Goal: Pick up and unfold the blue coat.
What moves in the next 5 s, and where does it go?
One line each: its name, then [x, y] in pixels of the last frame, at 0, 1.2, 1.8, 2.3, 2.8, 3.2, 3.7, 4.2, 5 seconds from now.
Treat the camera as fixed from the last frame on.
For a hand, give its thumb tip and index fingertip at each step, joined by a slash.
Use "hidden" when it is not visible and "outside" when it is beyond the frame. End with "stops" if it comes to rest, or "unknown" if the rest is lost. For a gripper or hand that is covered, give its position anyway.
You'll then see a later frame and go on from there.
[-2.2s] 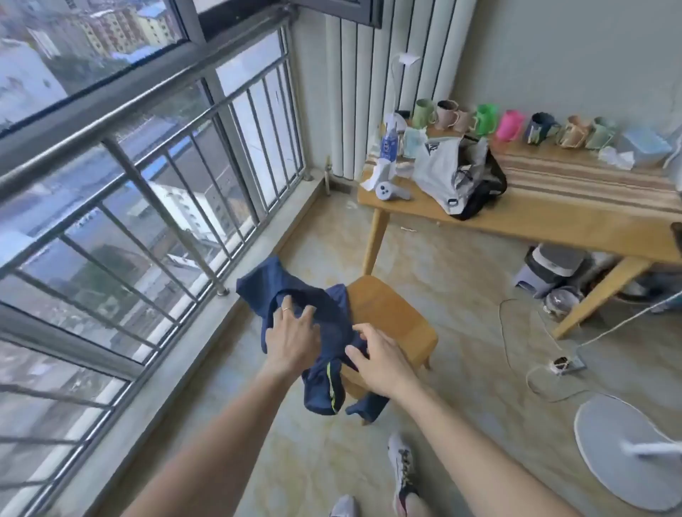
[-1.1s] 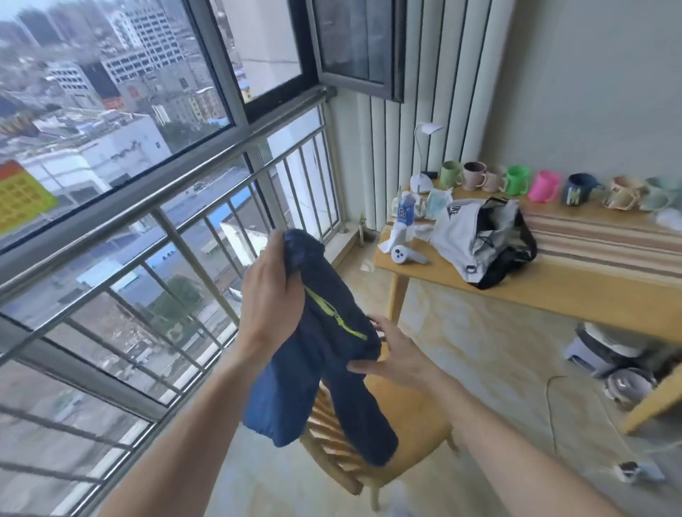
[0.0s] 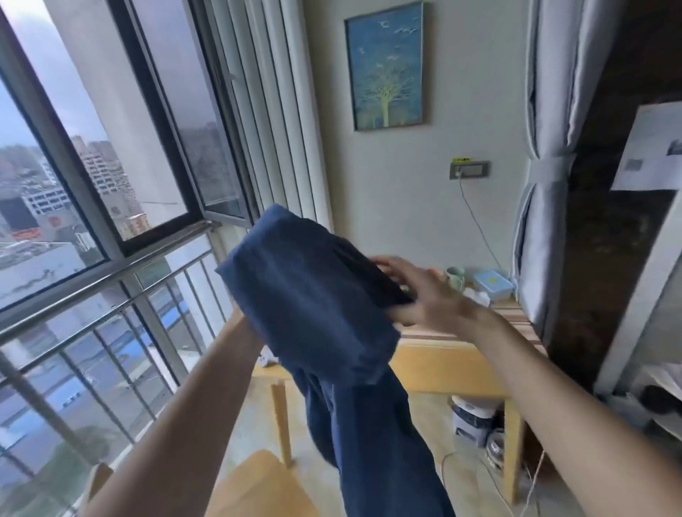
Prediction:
blue hooded coat: hidden [373, 280] [405, 271] [440, 233] [425, 205] [422, 206] [430, 194] [421, 210] [413, 210]

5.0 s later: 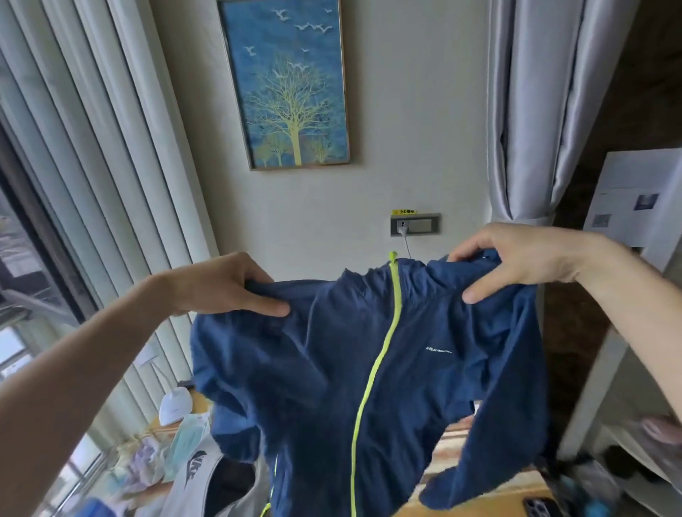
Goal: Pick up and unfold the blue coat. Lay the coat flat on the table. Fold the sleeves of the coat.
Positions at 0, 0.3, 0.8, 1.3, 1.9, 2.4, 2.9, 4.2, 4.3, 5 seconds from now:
blue hooded coat: [368, 384] [352, 372] [381, 468] [386, 486] [390, 470] [392, 502] outside [407, 494] [402, 486] [389, 507]
left hand: [293, 312]/[277, 325] [267, 276]/[268, 283] [309, 400]/[298, 406] [337, 425]/[327, 420] [345, 409]/[348, 404] [335, 445]/[345, 442] [406, 497]/[409, 470] [426, 473]/[429, 476] [393, 465]/[397, 469] [318, 452]/[302, 438]
right hand: [469, 304]/[446, 290] [470, 246]/[439, 200] [436, 376]/[409, 353] [394, 394]/[403, 393] [408, 403]/[403, 392] [442, 454]/[447, 425] [469, 508]/[495, 511] [436, 411]/[442, 414] [443, 407]/[462, 405] [438, 442]/[466, 441]

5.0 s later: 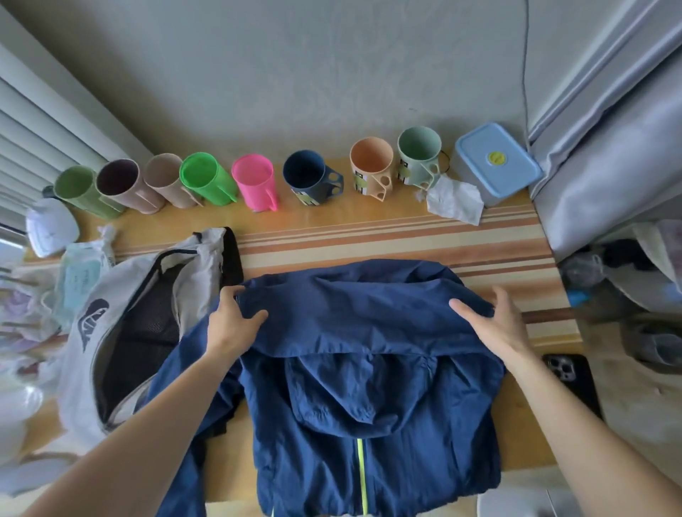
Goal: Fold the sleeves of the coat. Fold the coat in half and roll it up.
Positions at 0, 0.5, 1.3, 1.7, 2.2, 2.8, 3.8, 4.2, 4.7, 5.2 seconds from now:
blue hooded coat: [368, 384] [391, 355] [417, 344] [387, 366] [408, 377] [421, 364] [416, 364] [408, 381] [407, 392] [414, 512]
left hand: [265, 312]/[242, 290] [291, 280]/[290, 260] [215, 365]/[199, 364] [180, 318]/[183, 317] [267, 303]/[270, 292] [311, 281]/[331, 280] [342, 334]/[344, 301] [345, 445]/[353, 405] [323, 510]/[308, 500] outside/[286, 511]
right hand: [452, 302]/[491, 289] [502, 259]/[500, 261] [349, 329]/[351, 304] [201, 386]/[170, 342] [451, 317]/[426, 316] [475, 269]/[483, 242] [466, 316]/[472, 291] [449, 462]/[451, 421] [469, 500]/[490, 490] outside

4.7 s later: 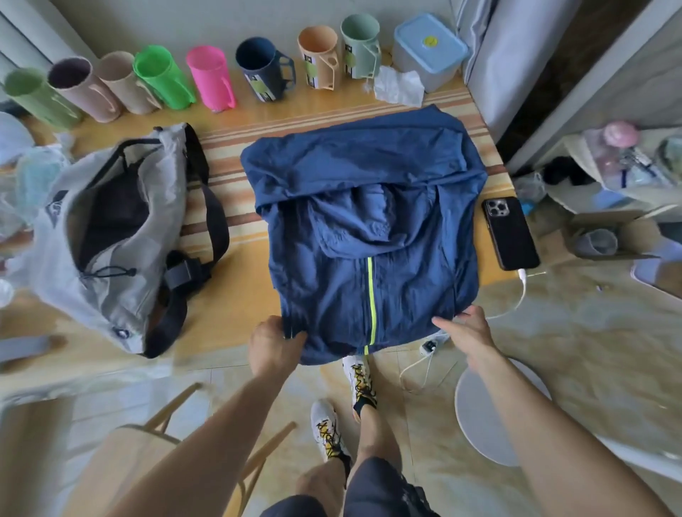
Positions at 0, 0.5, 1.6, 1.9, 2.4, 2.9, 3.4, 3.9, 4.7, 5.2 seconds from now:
blue hooded coat: [368, 235] [375, 286] [356, 189] [359, 166] [357, 194] [349, 182] [331, 180] [364, 176] [360, 201] [343, 166]
left hand: [301, 335]/[288, 333] [283, 317]/[264, 306] [267, 174]/[257, 184] [229, 151]/[235, 178] [255, 194]/[258, 214] [232, 173]/[238, 199] [251, 169]/[243, 155] [368, 164]/[366, 159] [320, 258]/[339, 224] [303, 153]/[286, 181]
right hand: [430, 322]/[448, 317] [478, 311]/[468, 313] [406, 168]/[419, 164] [467, 127]/[457, 135] [424, 154]/[452, 149] [448, 104]/[464, 99] [311, 193]/[317, 174] [434, 132]/[424, 154] [401, 227]/[370, 209] [367, 150]/[385, 155]

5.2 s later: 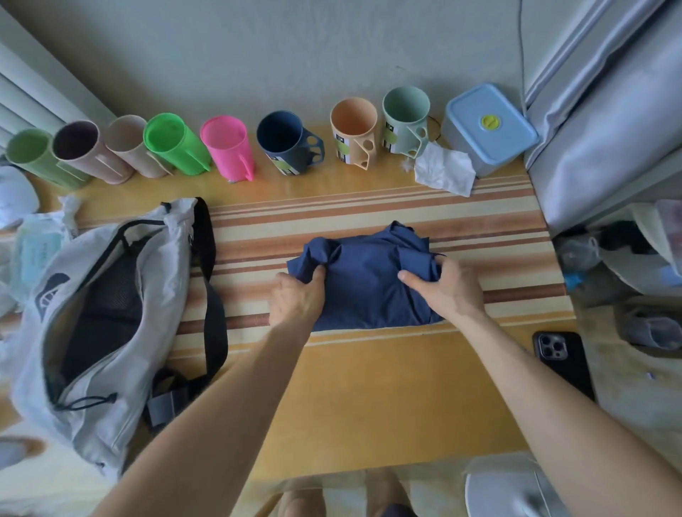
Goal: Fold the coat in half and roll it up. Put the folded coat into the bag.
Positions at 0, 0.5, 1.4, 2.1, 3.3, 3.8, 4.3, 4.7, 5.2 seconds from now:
blue hooded coat: [368, 282] [371, 266] [412, 265] [413, 265] [76, 314] [64, 314] hidden hidden hidden
gray Nike waist bag: [101, 325] [101, 325] [101, 325] [101, 325] [137, 324] [139, 325] [136, 325] [135, 322] [117, 326]
left hand: [322, 264]/[299, 286] [331, 269]/[324, 281] [420, 285]/[417, 251] [412, 276]/[398, 242] outside/[1, 324] [0, 395]/[2, 333] [58, 450]/[56, 397] [43, 447]/[49, 402] [43, 420]/[25, 420]
right hand: [398, 272]/[419, 272] [356, 274]/[355, 286] [428, 275]/[436, 246] [428, 273]/[434, 248] [78, 302]/[105, 270] [30, 369]/[57, 315] [40, 441]/[83, 394] [95, 411]/[88, 411] [9, 389]/[45, 379]

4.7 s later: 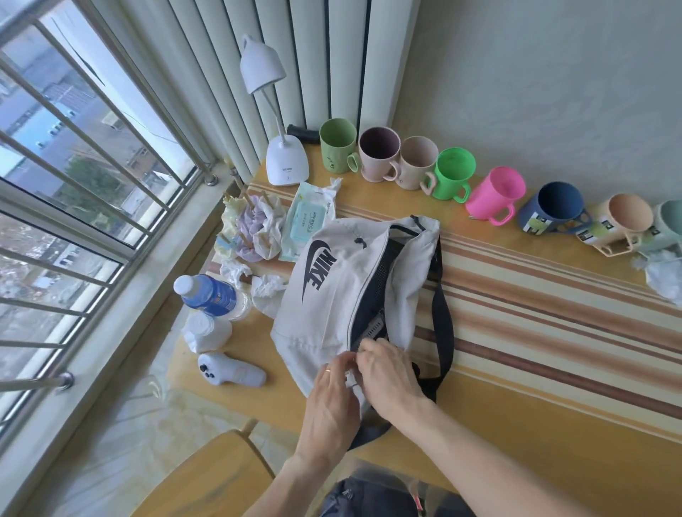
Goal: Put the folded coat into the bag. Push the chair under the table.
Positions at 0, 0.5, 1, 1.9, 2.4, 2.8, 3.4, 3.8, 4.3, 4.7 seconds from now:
wooden chair: [208, 480] [208, 480] [208, 480] [208, 480] [208, 480] [208, 480] [208, 480] [208, 480] [208, 480] [241, 503]
left hand: [344, 395]/[355, 360] [343, 372]/[339, 368] [334, 369]/[331, 374] [329, 378]/[324, 382] outside outside unknown
right hand: [365, 379]/[365, 377] [358, 343]/[378, 345] [392, 264]/[409, 266] [399, 318]/[399, 313] outside outside outside outside outside outside

